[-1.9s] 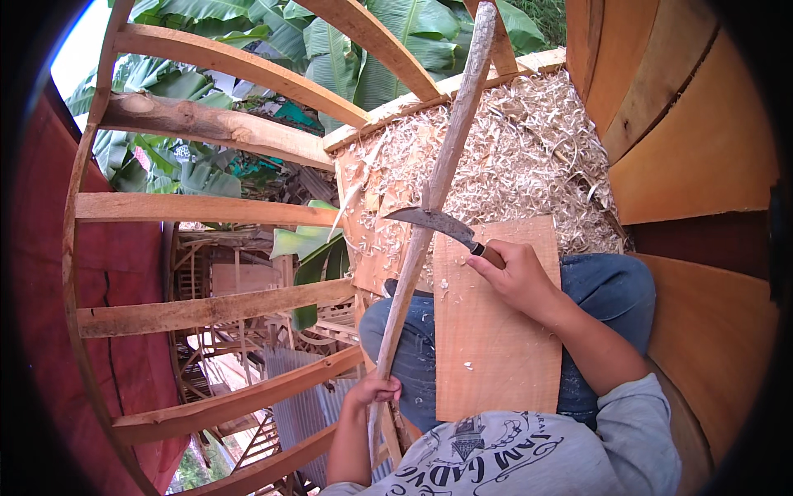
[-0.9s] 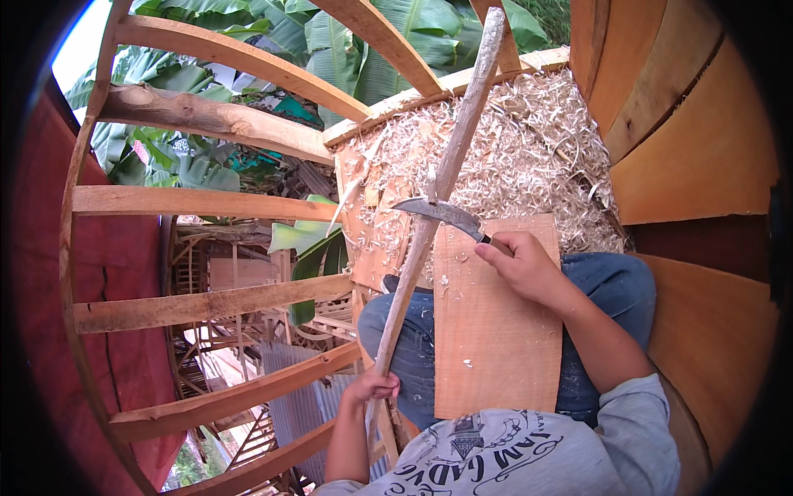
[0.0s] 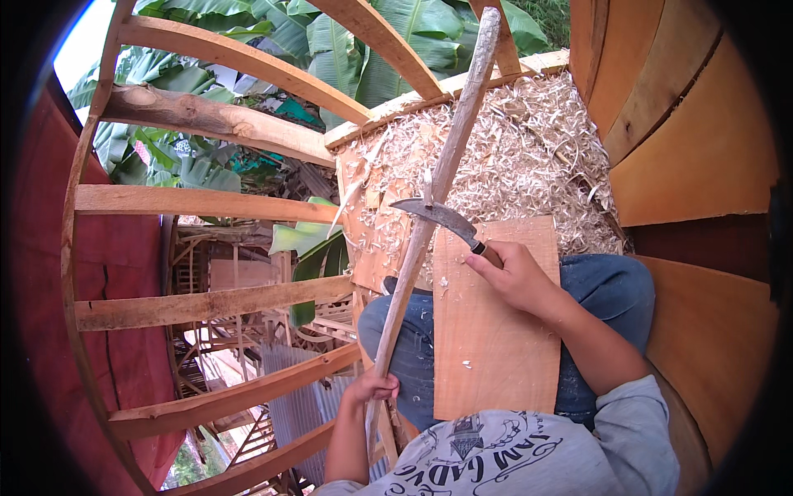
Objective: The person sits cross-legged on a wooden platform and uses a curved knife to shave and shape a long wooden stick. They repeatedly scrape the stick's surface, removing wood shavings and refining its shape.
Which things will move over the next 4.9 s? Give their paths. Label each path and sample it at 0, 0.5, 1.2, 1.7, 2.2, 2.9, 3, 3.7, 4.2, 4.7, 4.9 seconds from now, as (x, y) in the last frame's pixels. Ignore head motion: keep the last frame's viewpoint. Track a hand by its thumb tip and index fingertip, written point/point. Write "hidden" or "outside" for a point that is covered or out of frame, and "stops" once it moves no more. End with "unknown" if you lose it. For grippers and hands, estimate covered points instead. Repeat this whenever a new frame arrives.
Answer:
long wooden stick: (426, 221) (421, 221) (424, 220) (421, 218) (434, 214) (455, 219) (459, 221) (467, 216) (456, 219) (429, 242) (417, 260)
curved knife: (450, 221) (449, 217) (431, 277) (454, 215) (475, 188) (467, 204) (466, 210) (565, 133) (540, 145) (543, 146) (554, 155)
left hand: (395, 384)/(396, 394) (394, 383)/(395, 394) (396, 383)/(395, 395) (397, 383)/(396, 395) (399, 384)/(399, 396) (405, 385)/(406, 396) (405, 386)/(407, 396) (410, 383)/(413, 393) (414, 380)/(415, 390) (422, 372)/(423, 382) (420, 374)/(423, 385)
right hand: (470, 258)/(485, 267) (472, 261)/(491, 268) (463, 290)/(484, 287) (475, 259)/(493, 261) (485, 249)/(501, 252) (485, 253)/(499, 253) (481, 261)/(496, 258) (548, 178)/(553, 194) (541, 182)/(544, 190) (548, 186)/(552, 191) (551, 195)/(556, 200)

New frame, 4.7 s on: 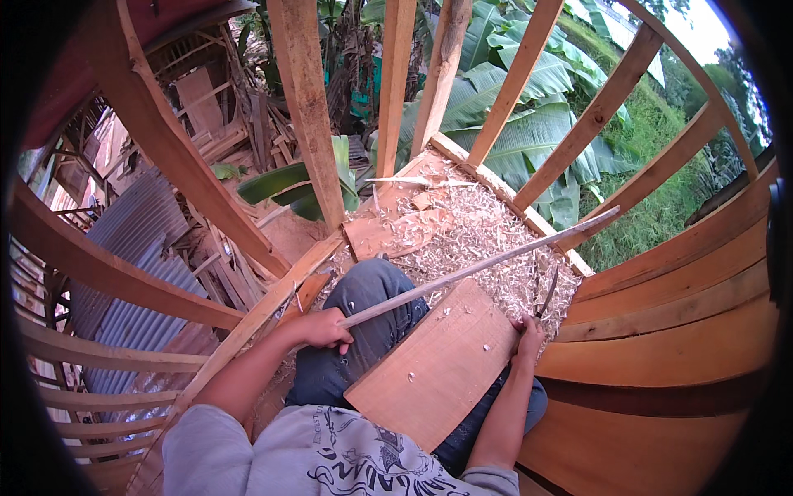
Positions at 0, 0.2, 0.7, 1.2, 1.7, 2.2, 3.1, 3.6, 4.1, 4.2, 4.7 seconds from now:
long wooden stick: (468, 272) (457, 273) (437, 275) (470, 308) (468, 291) (472, 293) (486, 301) (475, 288) (476, 283) (477, 284) (470, 283)
curved knife: (549, 296) (551, 306) (562, 321) (565, 335) (560, 326) (510, 314) (594, 306) (508, 282) (501, 278) (460, 289) (508, 270)
left hand: (353, 342)/(343, 351) (351, 343)/(342, 353) (343, 357)/(336, 364) (336, 371)/(318, 374) (344, 341)/(330, 363) (343, 337)/(327, 361) (348, 345)/(331, 362) stops
right hand: (529, 316)/(526, 320) (526, 321)/(526, 326) (534, 333)/(529, 338) (541, 340)/(530, 354) (537, 335)/(523, 347) (503, 337)/(508, 339) (579, 313)/(568, 338) (506, 294)/(520, 318) (495, 293)/(505, 315) (483, 295)/(493, 317) (496, 286)/(499, 306)

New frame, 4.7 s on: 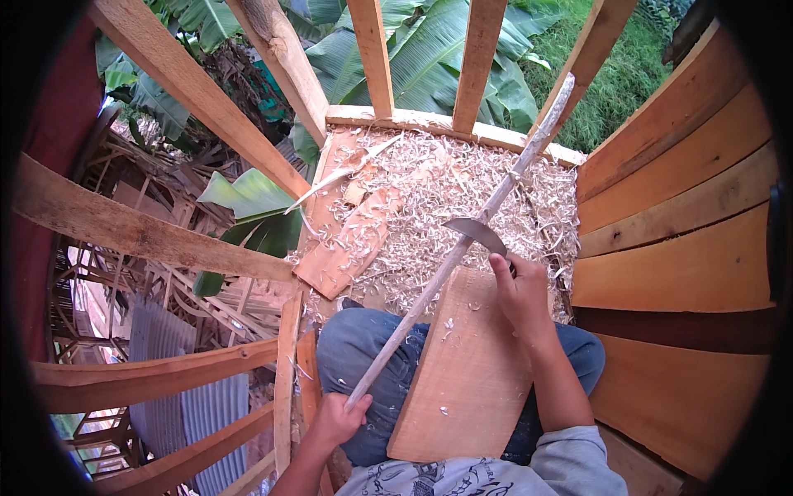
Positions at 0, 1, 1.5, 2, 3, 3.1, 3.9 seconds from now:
curved knife: (484, 236) (419, 302) (471, 236) (463, 240) (419, 306) (425, 292) (457, 246)
right hand: (480, 267)/(496, 280) (452, 282)/(473, 288) (464, 276)/(484, 282) (464, 270)/(485, 273) (447, 297)/(466, 295) (449, 294)/(468, 293) (465, 280)/(490, 283)

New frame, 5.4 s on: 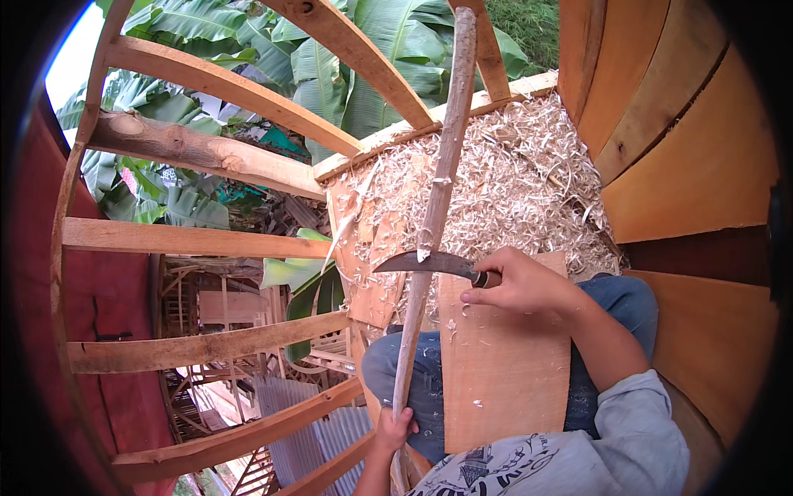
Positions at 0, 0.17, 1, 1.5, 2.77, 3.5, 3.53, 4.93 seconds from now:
curved knife: (440, 263) (420, 318) (423, 330) (432, 259) (439, 269) (451, 252) (448, 253) (444, 251)
right hand: (456, 312)/(474, 313) (451, 336)/(463, 332) (453, 346)/(462, 334) (457, 313)/(463, 308) (452, 354)/(463, 344) (468, 295)/(473, 284) (472, 292)/(476, 280) (464, 297)/(476, 292)

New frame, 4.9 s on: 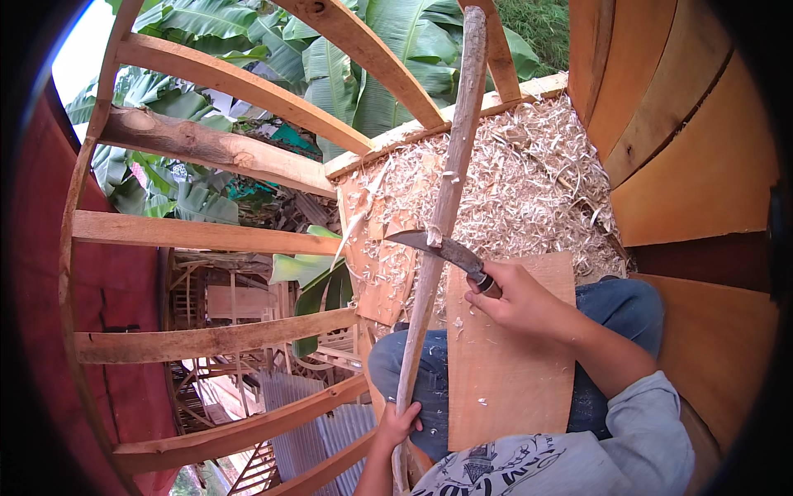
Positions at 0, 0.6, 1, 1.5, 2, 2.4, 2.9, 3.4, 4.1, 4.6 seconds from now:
curved knife: (450, 250) (454, 252) (436, 286) (427, 324) (434, 297) (449, 259) (461, 241) (461, 246) (449, 259) (428, 322)
right hand: (469, 296)/(481, 291) (475, 292)/(483, 283) (477, 305)/(477, 286) (466, 348)/(466, 336) (474, 321)/(474, 309) (481, 299)/(478, 277) (479, 285)/(490, 283) (492, 287)/(488, 275) (491, 281)/(487, 263) (468, 339)/(465, 330)

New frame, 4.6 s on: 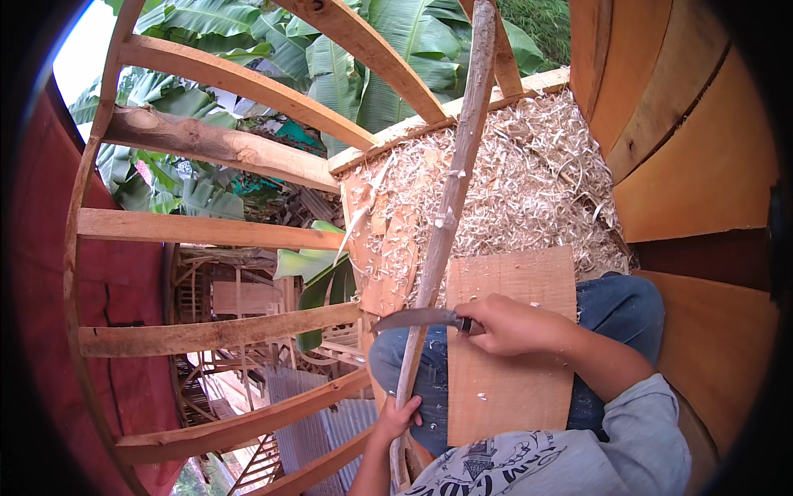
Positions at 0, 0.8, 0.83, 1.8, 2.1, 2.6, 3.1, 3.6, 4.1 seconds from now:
long wooden stick: (442, 233) (452, 234) (450, 235) (433, 238) (442, 240) (435, 241) (447, 241) (455, 235) (469, 242)
curved knife: (429, 316) (465, 234) (463, 235) (437, 303) (471, 225) (437, 294) (478, 216) (476, 210) (490, 203)
right hand: (469, 334)/(466, 325) (500, 266)/(498, 247) (499, 269)/(496, 249) (482, 311)/(476, 298) (492, 267)/(489, 255) (478, 309)/(476, 298) (491, 266)/(493, 262) (501, 256)/(500, 245) (504, 247)/(508, 242)

